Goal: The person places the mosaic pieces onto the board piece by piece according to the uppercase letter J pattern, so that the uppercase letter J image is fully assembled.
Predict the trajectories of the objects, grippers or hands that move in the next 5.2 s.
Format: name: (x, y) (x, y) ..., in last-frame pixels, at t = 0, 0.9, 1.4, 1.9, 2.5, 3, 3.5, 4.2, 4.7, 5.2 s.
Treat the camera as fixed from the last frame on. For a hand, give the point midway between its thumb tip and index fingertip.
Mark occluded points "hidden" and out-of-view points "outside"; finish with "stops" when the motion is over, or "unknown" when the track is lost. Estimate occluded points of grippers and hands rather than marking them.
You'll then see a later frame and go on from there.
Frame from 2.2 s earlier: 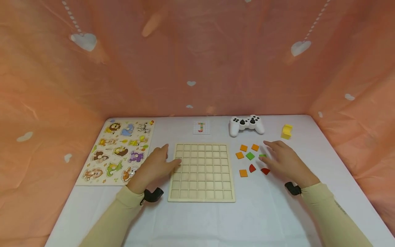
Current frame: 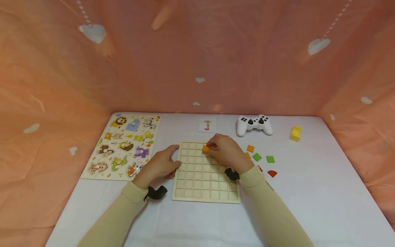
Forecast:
orange square tile: (206, 148) (199, 152) stops
right hand: (204, 150) (197, 152) (197, 152) (197, 152) (201, 150) (238, 147) (250, 147) (249, 149) (249, 149) (243, 148)

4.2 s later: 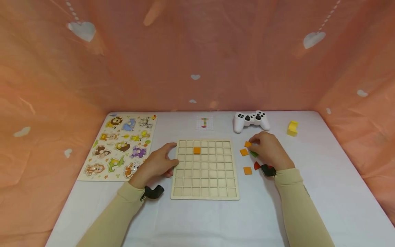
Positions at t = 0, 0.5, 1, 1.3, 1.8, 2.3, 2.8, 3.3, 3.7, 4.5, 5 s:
orange square tile: (248, 145) (248, 144) (242, 143) (227, 143) (212, 148) stops
right hand: (247, 146) (247, 146) (241, 145) (226, 144) (211, 149) (210, 151) (210, 151) (211, 151) (211, 151) (261, 149) (267, 154)

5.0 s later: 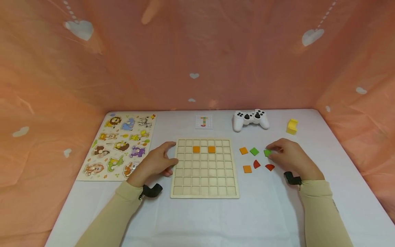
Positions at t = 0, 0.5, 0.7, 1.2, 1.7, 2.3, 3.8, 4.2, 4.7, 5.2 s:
green square tile: (267, 152) (268, 152) (267, 152) (262, 150) (229, 144) (204, 149) stops
right hand: (266, 153) (266, 153) (266, 153) (261, 151) (228, 144) (202, 151) (202, 150) (202, 149) (238, 154) (248, 170)

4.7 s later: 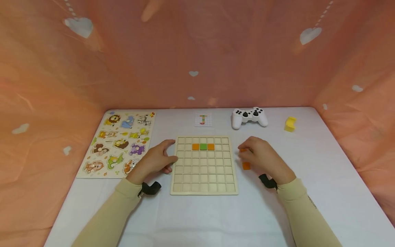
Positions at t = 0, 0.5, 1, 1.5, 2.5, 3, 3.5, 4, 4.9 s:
orange square tile: (246, 165) (245, 166) (244, 165) (218, 155) (203, 154) stops
right hand: (237, 152) (246, 167) (245, 165) (220, 156) (203, 155) (203, 155) (204, 154) (230, 146) (252, 149)

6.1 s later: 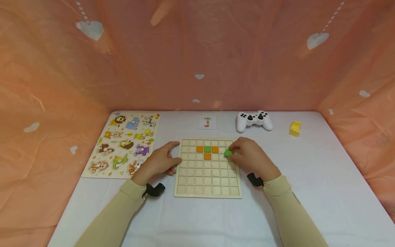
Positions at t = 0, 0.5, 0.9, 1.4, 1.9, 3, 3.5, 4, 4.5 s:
green square tile: (228, 153) (209, 161) (208, 163) stops
orange square tile: (246, 151) (246, 151) (246, 151) (246, 151) (246, 151) (246, 150) (247, 151) (246, 151) (231, 155)
right hand: (227, 154) (208, 162) (207, 165) (206, 166) (206, 165) (242, 150) (246, 152) (245, 153) (229, 156)

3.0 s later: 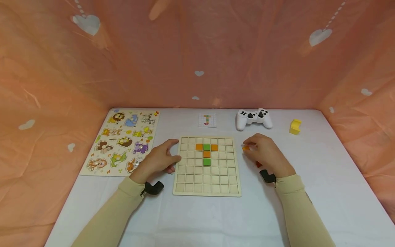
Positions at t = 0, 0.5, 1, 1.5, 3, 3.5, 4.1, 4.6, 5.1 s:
orange square tile: (246, 148) (246, 150) (246, 150) (230, 153) (206, 170) stops
right hand: (241, 148) (245, 150) (245, 151) (229, 154) (206, 172) (207, 171) (215, 167) (249, 165) (267, 168)

